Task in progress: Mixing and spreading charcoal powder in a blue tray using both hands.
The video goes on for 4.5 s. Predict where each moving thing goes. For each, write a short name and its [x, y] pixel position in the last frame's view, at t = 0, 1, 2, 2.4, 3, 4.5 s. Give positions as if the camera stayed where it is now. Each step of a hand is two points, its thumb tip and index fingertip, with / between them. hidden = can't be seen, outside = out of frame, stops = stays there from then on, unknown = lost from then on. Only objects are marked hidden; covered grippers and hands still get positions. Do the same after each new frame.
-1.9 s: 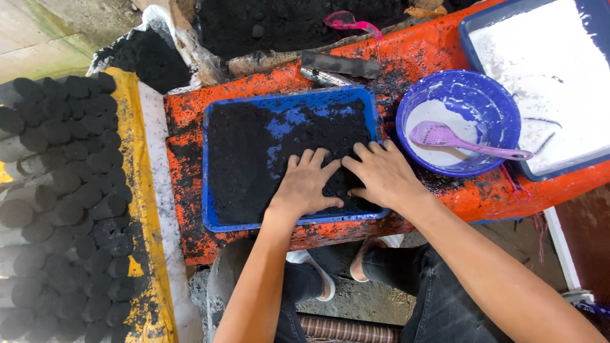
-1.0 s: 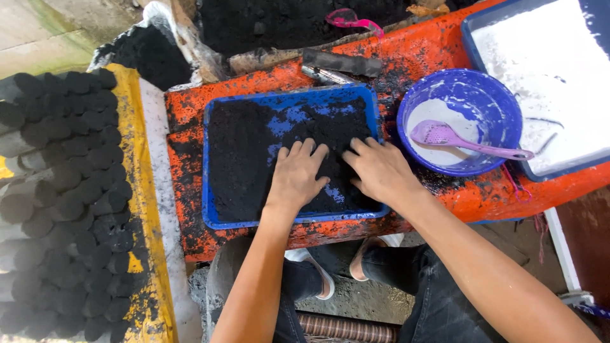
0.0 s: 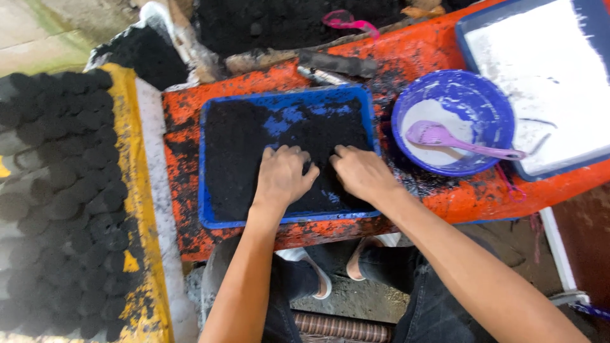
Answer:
black charcoal powder: [322, 170] [319, 170] [319, 169] [318, 169] [315, 162] [303, 174]
left hand: [314, 165]/[308, 162] [315, 152]/[312, 137] [309, 170]/[308, 143] [309, 158]/[307, 143] [296, 146]/[290, 138] [274, 132]/[272, 125]
right hand: [337, 172]/[337, 163] [336, 141]/[335, 138] [330, 157]/[329, 141] [332, 149]/[332, 140] [285, 205]/[275, 199] [291, 164]/[290, 160]

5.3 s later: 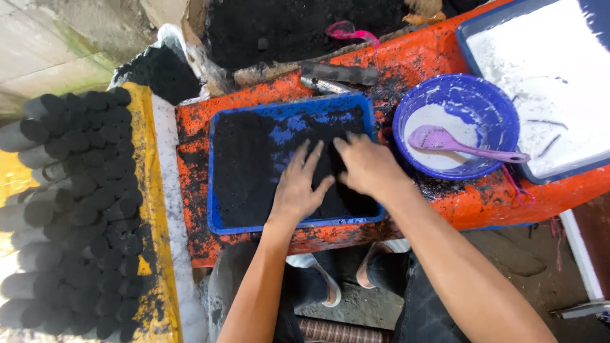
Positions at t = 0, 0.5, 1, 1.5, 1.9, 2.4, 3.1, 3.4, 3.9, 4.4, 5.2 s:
black charcoal powder: [329, 173] [325, 177] [325, 175] [326, 178] [322, 176] [321, 175] [322, 177] [320, 178] [311, 176] [315, 173] [318, 175]
left hand: [331, 180]/[322, 144] [314, 166]/[316, 154] [314, 159]/[314, 147] [318, 165]/[316, 150] [304, 159]/[308, 147] [305, 148]/[301, 141] [315, 145]/[311, 155] [308, 145]/[304, 142] [297, 142]/[289, 147] [296, 143]/[288, 137] [301, 156]/[302, 146]
right hand: [342, 178]/[337, 146] [337, 152]/[336, 144] [342, 150]/[337, 147] [329, 160]/[327, 147] [334, 148]/[330, 137] [337, 146]/[334, 134] [335, 145]/[332, 133] [320, 151]/[318, 131] [309, 144]/[308, 140] [319, 132]/[324, 133] [327, 131]/[329, 136]

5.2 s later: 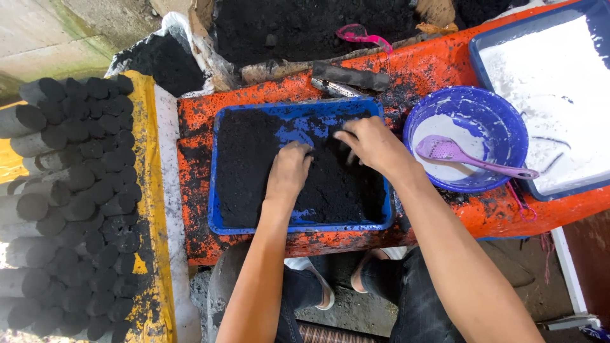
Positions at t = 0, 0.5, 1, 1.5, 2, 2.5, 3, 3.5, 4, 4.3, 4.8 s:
left hand: [309, 158]/[310, 148] [312, 150]/[309, 142] [315, 151]/[310, 140] [312, 146]/[302, 128] [327, 136]/[320, 122] [336, 142]/[334, 128] [318, 132]/[299, 123] [316, 144]/[307, 138] [323, 158]/[325, 147] stops
right hand: [340, 135]/[340, 140] [340, 140]/[340, 123] [352, 141]/[347, 134] [350, 135]/[353, 118] [345, 142]/[347, 115] [341, 143]/[335, 130] [354, 135]/[356, 122] [356, 161]/[357, 153] [347, 166]/[343, 156] [349, 151]/[351, 153] [354, 154]/[352, 148]

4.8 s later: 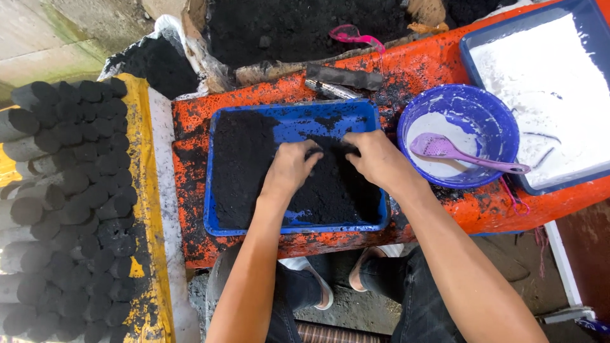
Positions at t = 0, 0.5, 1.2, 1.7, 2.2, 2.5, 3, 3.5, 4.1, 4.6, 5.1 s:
left hand: [320, 156]/[318, 149] [321, 167]/[321, 152] [327, 160]/[322, 135] [323, 161]/[323, 148] [321, 150]/[315, 145] [330, 176]/[322, 149] [317, 158]/[315, 147] [320, 154]/[317, 148] [317, 153]/[315, 144] [328, 205]/[323, 159] [319, 163]/[312, 154]
right hand: [349, 154]/[348, 149] [348, 177]/[335, 162] [343, 166]/[337, 143] [354, 170]/[347, 164] [344, 163]/[339, 154] [341, 204]/[329, 154] [342, 161]/[340, 153] [341, 157]/[339, 147] [334, 162]/[333, 156] [364, 198]/[335, 167] [341, 157]/[342, 153]

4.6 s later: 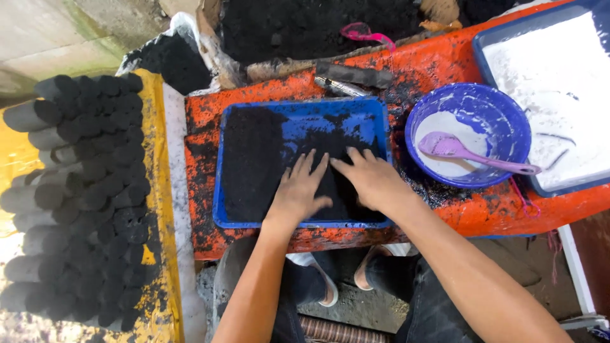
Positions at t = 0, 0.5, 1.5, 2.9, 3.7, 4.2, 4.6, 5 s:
left hand: [330, 202]/[326, 156] [322, 161]/[315, 152] [312, 151]/[314, 142] [321, 159]/[316, 157] [333, 201]/[333, 187] [340, 199]/[333, 189] [333, 170]/[328, 174] [335, 160]/[331, 164]
right hand: [366, 195]/[338, 165] [343, 155]/[344, 150] [329, 181]/[324, 168] [351, 185]/[356, 186] [355, 189]/[357, 177] [357, 179]/[356, 164] [363, 172]/[359, 157] [347, 191]/[348, 181]

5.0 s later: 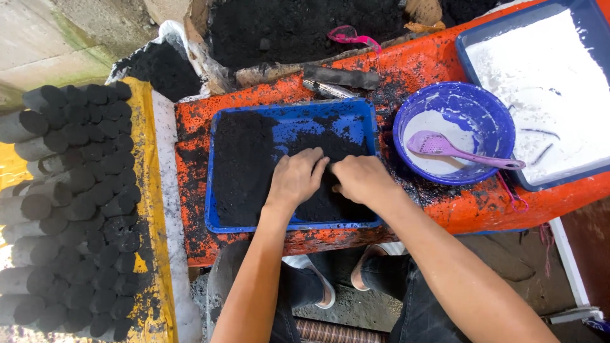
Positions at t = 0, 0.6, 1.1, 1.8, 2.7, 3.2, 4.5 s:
black charcoal powder: [326, 179] [326, 179] [321, 177] [317, 175] [320, 178] [320, 179] [319, 168]
left hand: [326, 158]/[323, 162] [326, 160]/[317, 158] [324, 161]/[312, 173] [316, 156]/[310, 159] [308, 165]/[306, 151] [318, 155]/[311, 148] [297, 145]/[296, 136]
right hand: [339, 189]/[340, 179] [360, 193]/[364, 190] [340, 171]/[353, 180] [331, 198]/[334, 199] [331, 159]/[325, 151] [338, 149]/[333, 138] [297, 214]/[303, 206]

